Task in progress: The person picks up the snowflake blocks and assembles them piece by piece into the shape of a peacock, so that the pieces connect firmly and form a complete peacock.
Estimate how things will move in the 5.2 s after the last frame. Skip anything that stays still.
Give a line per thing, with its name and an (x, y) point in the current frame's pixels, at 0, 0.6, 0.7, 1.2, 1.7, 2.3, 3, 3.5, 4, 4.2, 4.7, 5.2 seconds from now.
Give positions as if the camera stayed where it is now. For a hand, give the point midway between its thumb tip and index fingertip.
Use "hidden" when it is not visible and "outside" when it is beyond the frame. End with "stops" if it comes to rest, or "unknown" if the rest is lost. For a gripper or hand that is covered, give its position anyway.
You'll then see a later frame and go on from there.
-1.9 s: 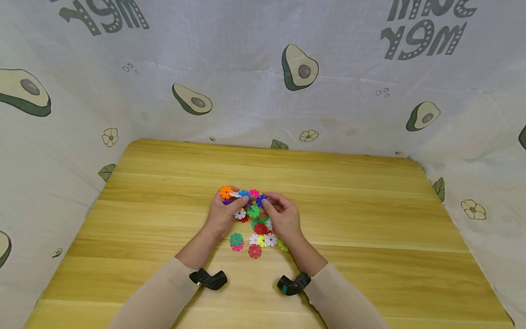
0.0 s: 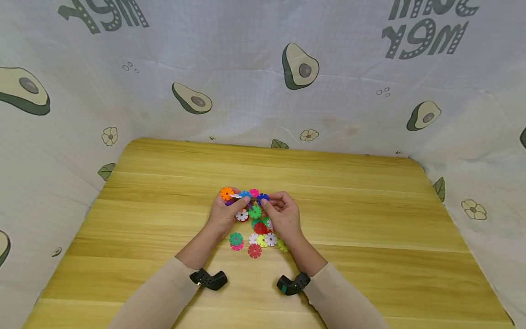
multicolored snowflake block peacock assembly: (242, 203) (246, 199) (246, 197) (244, 192) (246, 191) (240, 194) (248, 201) stops
dark blue snowflake block: (263, 198) (265, 194) (264, 190) (251, 175) (241, 170) (222, 184) (237, 182) (239, 184) (239, 185) (237, 184) (228, 185) (229, 187)
red snowflake block: (261, 228) (261, 228) (261, 228) (261, 228) (262, 218) (267, 201) (271, 194) (269, 195) (269, 195) (268, 192) (262, 185) (264, 192)
brown snowflake block: hidden hidden hidden hidden hidden hidden (275, 212) (275, 212) (275, 212) (275, 212) (276, 210) (272, 199)
left hand: (253, 196) (252, 193) (249, 191) (245, 188) (250, 189) (250, 190) (251, 188) (252, 188) (253, 188) (250, 187) (254, 191) (257, 196)
right hand: (273, 201) (281, 194) (283, 193) (262, 215) (266, 222) (273, 204) (281, 193) (280, 195) (278, 196) (284, 191) (283, 212) (285, 200)

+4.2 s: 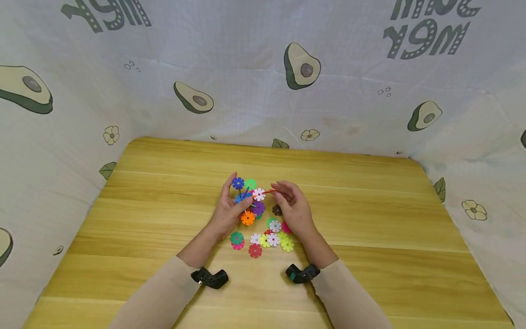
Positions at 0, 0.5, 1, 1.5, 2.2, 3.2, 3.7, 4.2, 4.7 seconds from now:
dark blue snowflake block: (238, 184) (230, 184) (231, 187) (238, 189) (241, 190) (227, 186) (227, 189) (230, 192) (232, 193)
red snowflake block: (270, 191) (263, 185) (265, 191) (268, 206) hidden (258, 185) (260, 188) (263, 189) (264, 193)
brown snowflake block: (277, 210) (278, 210) (273, 198) (269, 197) (267, 201) (252, 181) (254, 183) (256, 185) (257, 187)
teal green snowflake block: (258, 218) (258, 218) (258, 218) hidden hidden (261, 212) (264, 197) stops
left hand: (252, 186) (256, 190) (258, 195) (259, 198) (261, 200) (251, 190) (256, 195) (260, 198) (262, 201)
right hand: (285, 191) (284, 212) (286, 199) (282, 196) (279, 202) (265, 212) (275, 200) stops

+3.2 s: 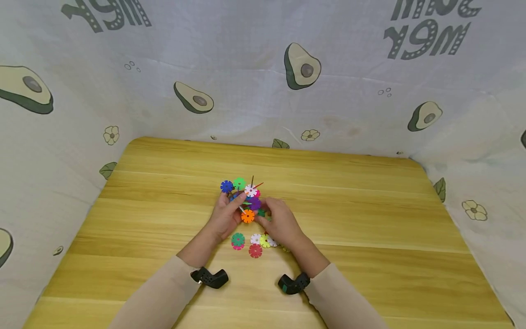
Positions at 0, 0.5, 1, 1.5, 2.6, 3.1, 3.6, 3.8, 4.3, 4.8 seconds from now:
teal green snowflake block: (261, 213) (264, 198) (265, 197) (264, 199) (257, 183) (260, 184) stops
pale gray snowflake block: (273, 225) (273, 225) (273, 225) (273, 225) (270, 216) (273, 195) stops
left hand: (251, 190) (257, 195) (260, 198) (262, 201) (257, 194) (260, 196) stops
right hand: (266, 212) (275, 200) (274, 200) (275, 202) (275, 218) (283, 197) (282, 199) (281, 201) (281, 211) (282, 217)

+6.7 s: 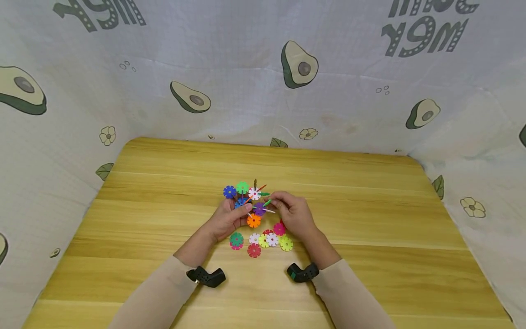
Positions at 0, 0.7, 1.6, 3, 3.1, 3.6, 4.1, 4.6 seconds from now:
multicolored snowflake block peacock assembly: (248, 203) (245, 197) (244, 196) (247, 200) (247, 199) (228, 184) (234, 187) (243, 193)
dark blue snowflake block: (229, 192) (225, 192) (224, 200) (226, 203) (226, 203) (207, 193) (213, 193) (222, 190)
red snowflake block: (262, 187) (257, 180) (251, 178) (252, 182) (252, 181) (229, 165) (236, 169) (254, 176)
brown snowflake block: (255, 183) (249, 178) (242, 178) (245, 183) (245, 182) (220, 167) (228, 170) (247, 174)
teal green snowflake block: (265, 194) (260, 187) (256, 183) (259, 187) (259, 186) (235, 169) (242, 172) (258, 183)
pale gray snowflake block: (270, 211) (268, 198) (265, 192) (267, 195) (268, 194) (246, 173) (253, 178) (265, 195)
light green snowflake block: (267, 203) (263, 191) (261, 185) (262, 189) (262, 188) hidden hidden hidden
green snowflake block: (285, 215) (285, 215) (283, 212) (269, 202) (270, 201) (250, 182) (256, 186) (265, 202)
red snowflake block: (254, 249) (254, 249) (254, 249) (254, 249) (254, 249) (254, 249) (257, 228) (272, 202)
left hand: (262, 205) (261, 199) (260, 201) (264, 203) (264, 202) (242, 186) (245, 190) (252, 191)
right hand: (279, 202) (285, 194) (290, 212) (280, 205) (279, 204) (263, 220) (262, 229) (280, 200)

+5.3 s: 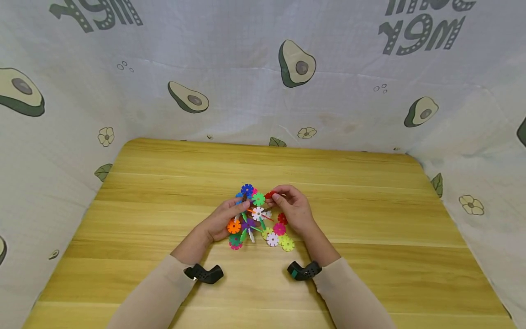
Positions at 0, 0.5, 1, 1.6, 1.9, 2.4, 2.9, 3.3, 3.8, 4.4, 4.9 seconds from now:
multicolored snowflake block peacock assembly: (250, 214) (250, 215) (248, 211) (248, 209) (248, 211) (248, 212) (250, 213) (252, 215) (255, 219) (245, 203) (243, 205)
dark blue snowflake block: (247, 190) (248, 191) (244, 188) (241, 186) (241, 188) (241, 191) (241, 191) (243, 194) (246, 198) (233, 184) (231, 185)
red snowflake block: hidden hidden hidden hidden (268, 213) (268, 213) (269, 213) (267, 209) (265, 205) (262, 200) (260, 202)
brown snowflake block: hidden hidden hidden (265, 201) hidden hidden hidden hidden hidden (258, 193) (256, 194)
pale gray snowflake block: (251, 235) (251, 236) (253, 233) (255, 230) (254, 232) (255, 232) hidden hidden hidden (252, 221) (250, 224)
light green snowflake block: (258, 229) (257, 231) (259, 225) (260, 222) (259, 225) hidden hidden hidden hidden (256, 214) (254, 216)
green snowflake block: (243, 236) (243, 237) (245, 234) (247, 231) (247, 233) (248, 233) (250, 235) (255, 238) (258, 243) (246, 226) (242, 228)
red snowflake block: (270, 195) (269, 197) (264, 190) (261, 187) (263, 189) (262, 191) (261, 191) (261, 191) (261, 194) (250, 181) (250, 183)
white snowflake block: (267, 214) (267, 214) (267, 214) (269, 209) (272, 197) (267, 198) (265, 197) (266, 198) (266, 200) (255, 187) (254, 189)
left hand: (263, 203) (264, 205) (261, 201) (258, 199) (260, 200) (260, 199) (260, 201) (263, 204) (264, 212) (251, 188) (245, 186)
right hand: (283, 194) (280, 197) (277, 198) (276, 212) (282, 200) (280, 200) (278, 201) (278, 200) (278, 202) (281, 215) (274, 231)

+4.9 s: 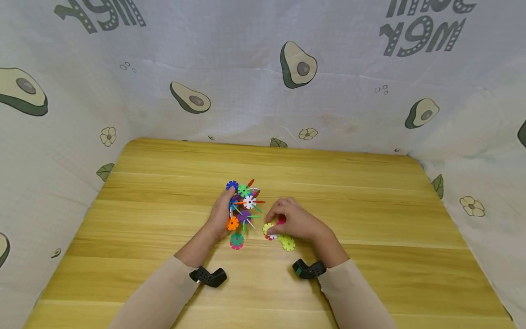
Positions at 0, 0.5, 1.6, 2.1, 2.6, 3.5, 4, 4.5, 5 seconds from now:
multicolored snowflake block peacock assembly: (244, 205) (246, 207) (251, 227) (250, 227) (249, 228) (251, 200) (250, 191) (255, 194) (254, 197)
dark blue snowflake block: (232, 186) (236, 189) (253, 202) (252, 202) (250, 203) (233, 189) (230, 183) (234, 196) (232, 202)
red snowflake block: (261, 202) (262, 205) hidden hidden hidden (266, 190) (264, 178) (266, 180) (256, 181)
brown snowflake block: (257, 194) (259, 196) hidden hidden hidden (260, 184) (257, 174) (258, 178) (247, 182)
pale gray snowflake block: (251, 224) (251, 227) (246, 250) (245, 249) (242, 251) hidden hidden hidden hidden
green snowflake block: (243, 228) (244, 230) (238, 248) (237, 247) (234, 248) hidden hidden hidden hidden
red snowflake block: (251, 183) (254, 186) hidden hidden hidden (250, 178) (246, 168) (244, 176) (234, 185)
white snowflake block: (255, 189) (257, 192) hidden hidden hidden (256, 182) (252, 172) (252, 178) (241, 183)
white snowflake block: (273, 235) (272, 224) (270, 203) (268, 206) (266, 209) (244, 178) (239, 169) (238, 180) (229, 191)
left hand: (246, 186) (246, 184) (266, 214) (266, 214) (264, 217) (255, 192) (241, 182) (247, 189) (259, 199)
right hand: (275, 231) (277, 230) (280, 203) (277, 206) (275, 209) (283, 186) (273, 193) (279, 191) (279, 191)

